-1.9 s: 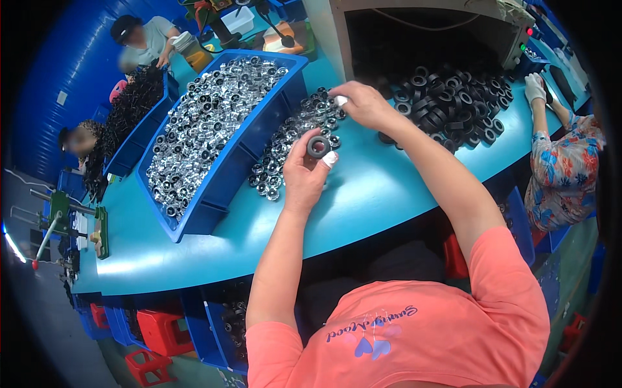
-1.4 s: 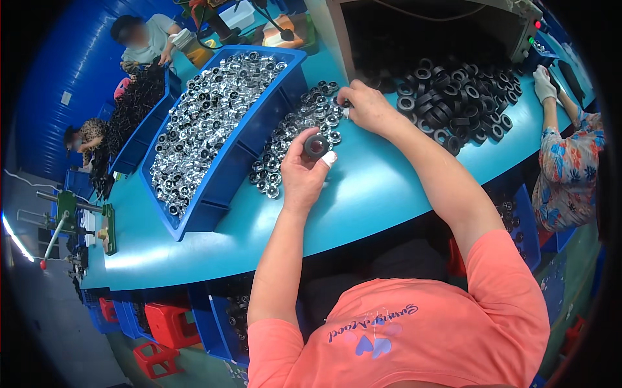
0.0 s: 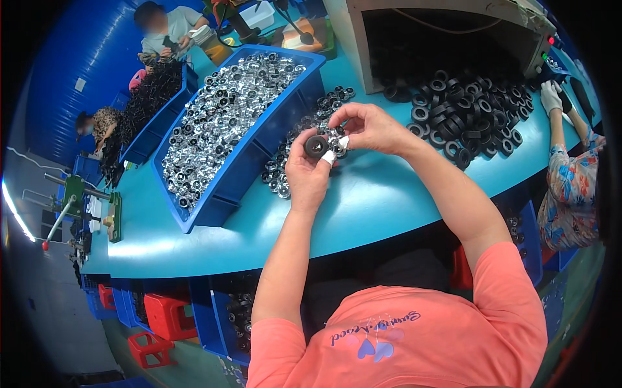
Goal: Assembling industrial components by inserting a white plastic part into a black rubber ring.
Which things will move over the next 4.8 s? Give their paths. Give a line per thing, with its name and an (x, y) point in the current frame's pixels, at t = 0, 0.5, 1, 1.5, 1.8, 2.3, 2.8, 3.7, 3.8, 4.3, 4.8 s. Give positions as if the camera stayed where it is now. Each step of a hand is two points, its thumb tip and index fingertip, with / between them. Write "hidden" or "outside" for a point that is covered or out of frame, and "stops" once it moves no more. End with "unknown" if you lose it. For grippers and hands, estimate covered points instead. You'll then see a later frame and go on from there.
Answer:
shiny silver plastic hub: (335, 135) (330, 136) (330, 145) (332, 138) (334, 144) (329, 139) (326, 137) (321, 148) (320, 149) (313, 147) (312, 149)
left hand: (331, 154)/(315, 129) (333, 153)/(315, 127) (332, 157)/(320, 127) (334, 153)/(320, 128) (337, 156)/(320, 134) (331, 151)/(317, 128) (327, 148)/(317, 124) (323, 147)/(321, 134) (322, 147)/(320, 135) (315, 145)/(316, 132) (312, 144)/(312, 134)
right hand: (340, 145)/(332, 131) (339, 149)/(328, 133) (336, 155)/(328, 139) (340, 146)/(329, 132) (338, 149)/(327, 137) (336, 144)/(325, 134) (335, 145)/(325, 131) (332, 153)/(321, 147) (330, 154)/(321, 148) (325, 150)/(316, 141) (324, 156)/(312, 142)

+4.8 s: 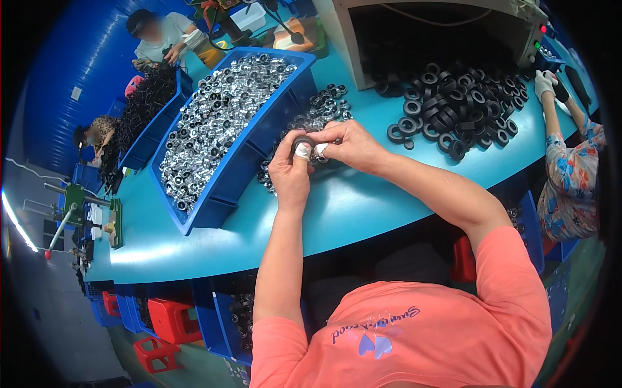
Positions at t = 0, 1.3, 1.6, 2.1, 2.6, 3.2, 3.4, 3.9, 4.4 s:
black rubber ring: (302, 145) (318, 149) (313, 139) (306, 146) (307, 141) hidden hidden hidden hidden
shiny silver plastic hub: (304, 147) hidden (315, 139) (311, 140) (307, 141) hidden hidden hidden hidden
left hand: (305, 142)/(304, 133) (323, 156)/(317, 131) (325, 149)/(311, 125) (310, 145)/(308, 131) (323, 150)/(304, 123) (238, 315)/(224, 296) (235, 296)/(221, 279) (375, 188)/(384, 179) (367, 193)/(376, 184)
right hand: (317, 153)/(304, 141) (319, 147)/(312, 139) (323, 144)/(309, 133) (322, 150)/(305, 137) (323, 139)/(307, 131) (381, 75)/(376, 67) (376, 77)/(372, 69) (388, 43)/(387, 39) (354, 32)/(359, 15)

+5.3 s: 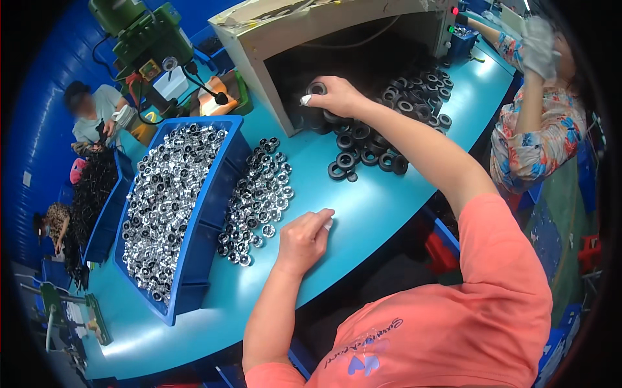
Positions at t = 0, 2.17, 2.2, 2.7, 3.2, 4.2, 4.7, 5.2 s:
black rubber ring: (317, 90) (264, 206) (263, 206) (262, 206) (259, 206) (256, 199) stops
shiny silver plastic hub: hidden (290, 167) (290, 168) (278, 167) (268, 193) (268, 191) (266, 185) (266, 185)
left hand: (324, 223)/(329, 215) (279, 207)/(259, 193) (279, 207)/(259, 193) (278, 208)/(257, 194) (272, 208)/(254, 193) (269, 206)/(247, 186) stops
right hand: (302, 103)/(311, 92) (296, 174)/(283, 165) (296, 173)/(284, 164) (284, 175)/(274, 162) (279, 197)/(263, 191) (273, 203)/(263, 190) (272, 195)/(261, 180) (272, 192)/(260, 179)

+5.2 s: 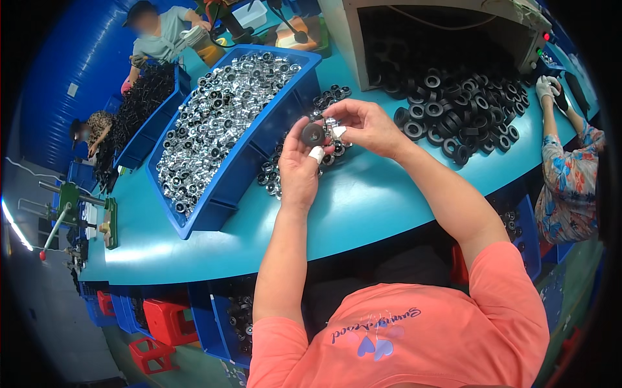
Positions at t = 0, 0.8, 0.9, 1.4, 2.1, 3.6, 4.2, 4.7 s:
black rubber ring: (313, 135) (310, 134) (310, 133) (316, 132) (321, 140) stops
shiny silver plastic hub: (330, 125) (333, 115) (333, 115) (326, 132) (324, 140) stops
left hand: (325, 147)/(307, 119) (320, 149)/(304, 119) (320, 148)/(304, 119) (328, 146)/(308, 120) (336, 152)/(316, 130) stops
right hand: (335, 134)/(326, 118) (342, 123)/(328, 109) (340, 124)/(328, 110) (331, 138)/(319, 128) (333, 141)/(315, 139) (331, 147)/(312, 143) (330, 148)/(315, 147) (330, 147)/(316, 147)

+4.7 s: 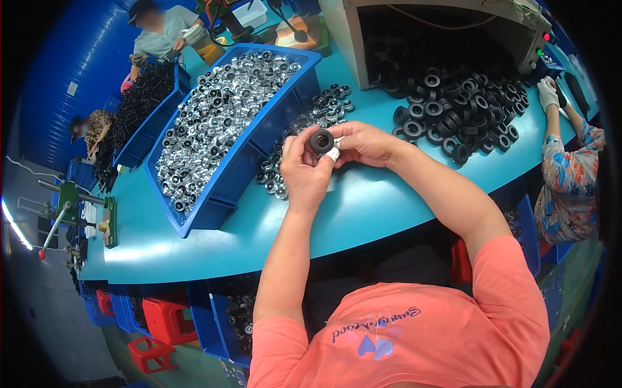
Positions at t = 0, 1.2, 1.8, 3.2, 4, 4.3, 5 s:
black rubber ring: (322, 142) (317, 138) (311, 133) (308, 140) (310, 135) (316, 138) (315, 139)
shiny silver plastic hub: (325, 142) (324, 138) (321, 128) (310, 142) (310, 136) (317, 137) (315, 139)
left hand: (334, 151)/(319, 129) (329, 147)/(314, 125) (316, 144)/(312, 120) (311, 140)/(313, 129) (321, 143)/(306, 116) (334, 149)/(315, 120) (334, 147)/(318, 123)
right hand: (330, 146)/(315, 146) (329, 142)/(314, 136) (330, 135)/(322, 121) (326, 149)/(311, 138) (326, 137)/(312, 127) (327, 141)/(317, 131) (329, 130)/(316, 127)

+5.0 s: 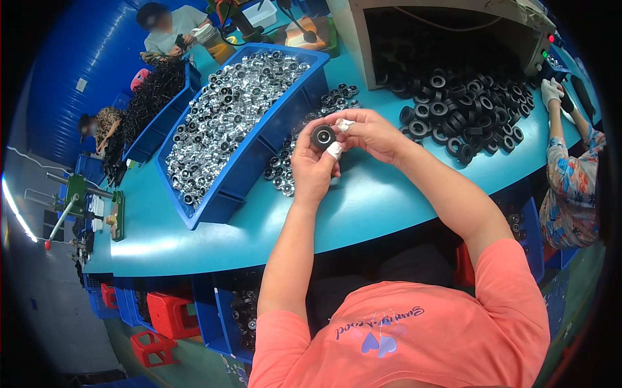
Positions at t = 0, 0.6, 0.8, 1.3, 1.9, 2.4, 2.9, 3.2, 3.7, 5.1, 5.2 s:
black rubber ring: (323, 137) (280, 191) (242, 289) hidden hidden hidden hidden hidden hidden hidden hidden
shiny silver plastic hub: (323, 137) (280, 191) (242, 289) hidden hidden hidden hidden hidden hidden hidden hidden
black rubber ring: hidden hidden hidden hidden hidden (338, 123) (322, 130) (323, 132) (320, 130) (314, 128) (314, 128)
left hand: (341, 145)/(326, 122) (297, 199)/(276, 174) (253, 300)/(238, 282) (319, 229)/(318, 209) (385, 182)/(396, 177) (332, 127)/(338, 111) (302, 124)/(334, 116) (304, 124)/(336, 119) (301, 125)/(331, 117) (291, 125)/(324, 117) (291, 125)/(322, 117)
right hand: (336, 128)/(324, 125) (340, 124)/(336, 120) (360, 104)/(356, 98) (398, 70)/(396, 63) (389, 57)/(387, 46) (358, 132)/(352, 122) (350, 93)/(344, 81) (348, 99)/(342, 93) (349, 117)/(346, 108) (338, 119)/(332, 112) (338, 119)/(332, 113)

